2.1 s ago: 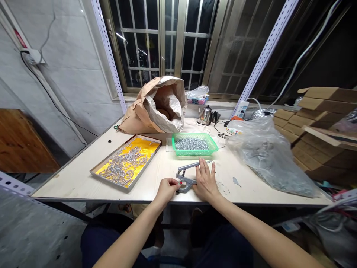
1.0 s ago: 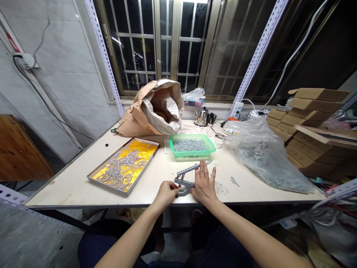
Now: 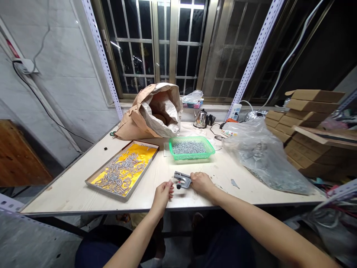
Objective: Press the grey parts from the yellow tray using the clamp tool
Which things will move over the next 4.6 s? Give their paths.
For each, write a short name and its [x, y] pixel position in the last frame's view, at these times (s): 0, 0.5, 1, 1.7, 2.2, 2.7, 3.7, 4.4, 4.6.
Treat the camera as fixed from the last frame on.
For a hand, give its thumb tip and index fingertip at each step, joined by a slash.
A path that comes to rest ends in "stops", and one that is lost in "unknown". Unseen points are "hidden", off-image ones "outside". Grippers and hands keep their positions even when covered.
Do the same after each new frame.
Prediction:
small grey part: [179, 185] [176, 182] [173, 139] hidden hidden hidden hidden hidden hidden
left hand: [173, 179]/[174, 187] [179, 181]/[177, 184] [172, 140]/[168, 139] [128, 152]/[127, 150] [128, 156]/[127, 153] [141, 151]/[143, 149] [179, 185]/[171, 171] [179, 189]/[173, 167] [184, 191]/[176, 170]
right hand: [193, 179]/[194, 179] [191, 175]/[193, 163] [195, 179]/[197, 168] [192, 180]/[193, 170] [192, 180]/[192, 170] [191, 179]/[192, 169] [193, 180]/[195, 165] stops

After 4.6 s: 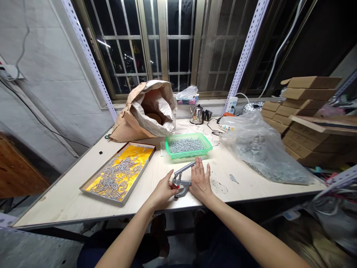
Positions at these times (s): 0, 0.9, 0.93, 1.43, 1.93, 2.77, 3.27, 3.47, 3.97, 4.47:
grey metal clamp tool: [186, 184] [183, 179] [183, 179] [177, 175] [182, 182] [189, 182] [185, 182] stops
small grey part: [176, 190] [173, 189] [173, 189] [166, 184] [172, 187] [167, 139] hidden hidden hidden hidden
small grey part: hidden hidden hidden hidden hidden hidden hidden [154, 160] [174, 187] [174, 189]
left hand: [181, 191]/[173, 170] [165, 179]/[160, 174] [164, 178]/[160, 175] [168, 182]/[169, 187] [174, 186]/[175, 189] [166, 140]/[166, 141] unknown
right hand: [192, 181]/[192, 164] [189, 178]/[189, 176] [189, 177]/[189, 176] [179, 171]/[183, 166] [188, 177]/[189, 166] [191, 179]/[194, 167] [187, 178]/[191, 166] [187, 178]/[191, 166] [190, 178]/[189, 162] [190, 177]/[189, 164]

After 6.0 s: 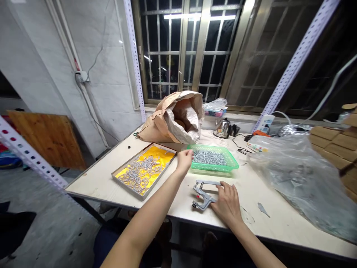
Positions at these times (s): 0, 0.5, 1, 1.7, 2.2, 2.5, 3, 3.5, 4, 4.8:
small grey part: hidden hidden hidden hidden [178, 181] [193, 196] [192, 195] [192, 198] [193, 200] [191, 201]
left hand: [192, 153]/[194, 155] [143, 152]/[142, 152] unknown
right hand: [211, 196]/[216, 186] [211, 198]/[215, 187] [209, 197]/[214, 187] [209, 197]/[213, 186] [214, 195]/[214, 182] [213, 197]/[216, 181] [212, 195]/[214, 178] [212, 197]/[214, 179] [213, 197]/[214, 180] [208, 196]/[212, 189]

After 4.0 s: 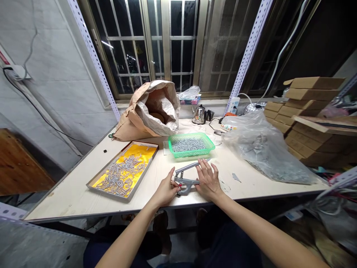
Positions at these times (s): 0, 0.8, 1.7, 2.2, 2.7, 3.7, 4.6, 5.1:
grey metal clamp tool: [189, 182] [188, 181] [182, 181] [186, 183] [196, 183] [201, 186] [194, 185] [196, 186]
small grey part: [179, 188] [179, 189] [174, 187] [178, 189] [176, 141] hidden hidden hidden
small grey part: hidden hidden hidden hidden hidden [158, 165] [185, 189] [186, 193]
left hand: [180, 189]/[174, 167] [175, 183]/[166, 169] [181, 185]/[177, 193] [180, 186]/[177, 192] [173, 140]/[172, 138] [158, 165]/[159, 165] [187, 189]/[184, 191] [191, 194]/[188, 196]
right hand: [196, 180]/[195, 165] [192, 180]/[195, 173] [188, 178]/[188, 172] [190, 180]/[189, 172] [199, 183]/[200, 173] [205, 187]/[201, 176] [198, 183]/[196, 169] [202, 184]/[199, 171]

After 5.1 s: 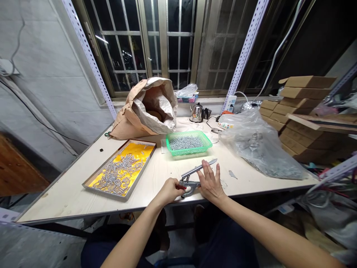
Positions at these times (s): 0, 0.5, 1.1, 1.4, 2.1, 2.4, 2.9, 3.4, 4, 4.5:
grey metal clamp tool: [193, 184] [191, 183] [183, 174] [182, 175] [192, 173] [198, 175] [198, 177] [196, 178] [194, 183] [192, 183]
small grey part: [184, 191] [183, 190] [174, 183] [175, 182] [181, 174] [174, 147] hidden hidden hidden hidden
left hand: [189, 191]/[186, 193] [187, 190]/[186, 190] [171, 174]/[175, 181] [179, 181]/[177, 185] [184, 173]/[183, 175] [176, 146]/[175, 147] [141, 146]/[138, 145] [128, 148]/[125, 146] [127, 175]/[133, 173] [134, 175]/[136, 172]
right hand: [199, 181]/[196, 169] [197, 179]/[195, 170] [186, 172]/[188, 167] [186, 170]/[187, 165] [197, 172]/[200, 161] [202, 174]/[205, 163] [200, 175]/[204, 165] [199, 176]/[202, 166] [197, 178]/[198, 168] [195, 178]/[195, 168]

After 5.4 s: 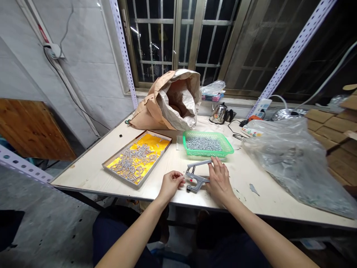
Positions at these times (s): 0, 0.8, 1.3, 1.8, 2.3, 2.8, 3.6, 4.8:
grey metal clamp tool: [200, 179] [199, 182] [198, 171] [192, 175] [202, 186] [202, 187] [196, 181] [197, 181]
small grey part: [184, 177] [188, 186] [192, 173] [182, 179] [197, 139] hidden hidden hidden
small grey part: hidden hidden hidden hidden hidden hidden [183, 178] [186, 185]
left hand: [186, 176]/[183, 176] [191, 188]/[189, 188] [178, 171]/[180, 171] [186, 180]/[185, 182] [197, 140]/[192, 138] [140, 161]/[141, 161] [185, 177]/[182, 177] [188, 186]/[182, 169]
right hand: [208, 178]/[207, 163] [207, 180]/[208, 166] [202, 173]/[205, 172] [197, 171]/[200, 163] [210, 183]/[212, 174] [208, 183]/[210, 175] [205, 176]/[206, 165] [205, 176]/[205, 168]

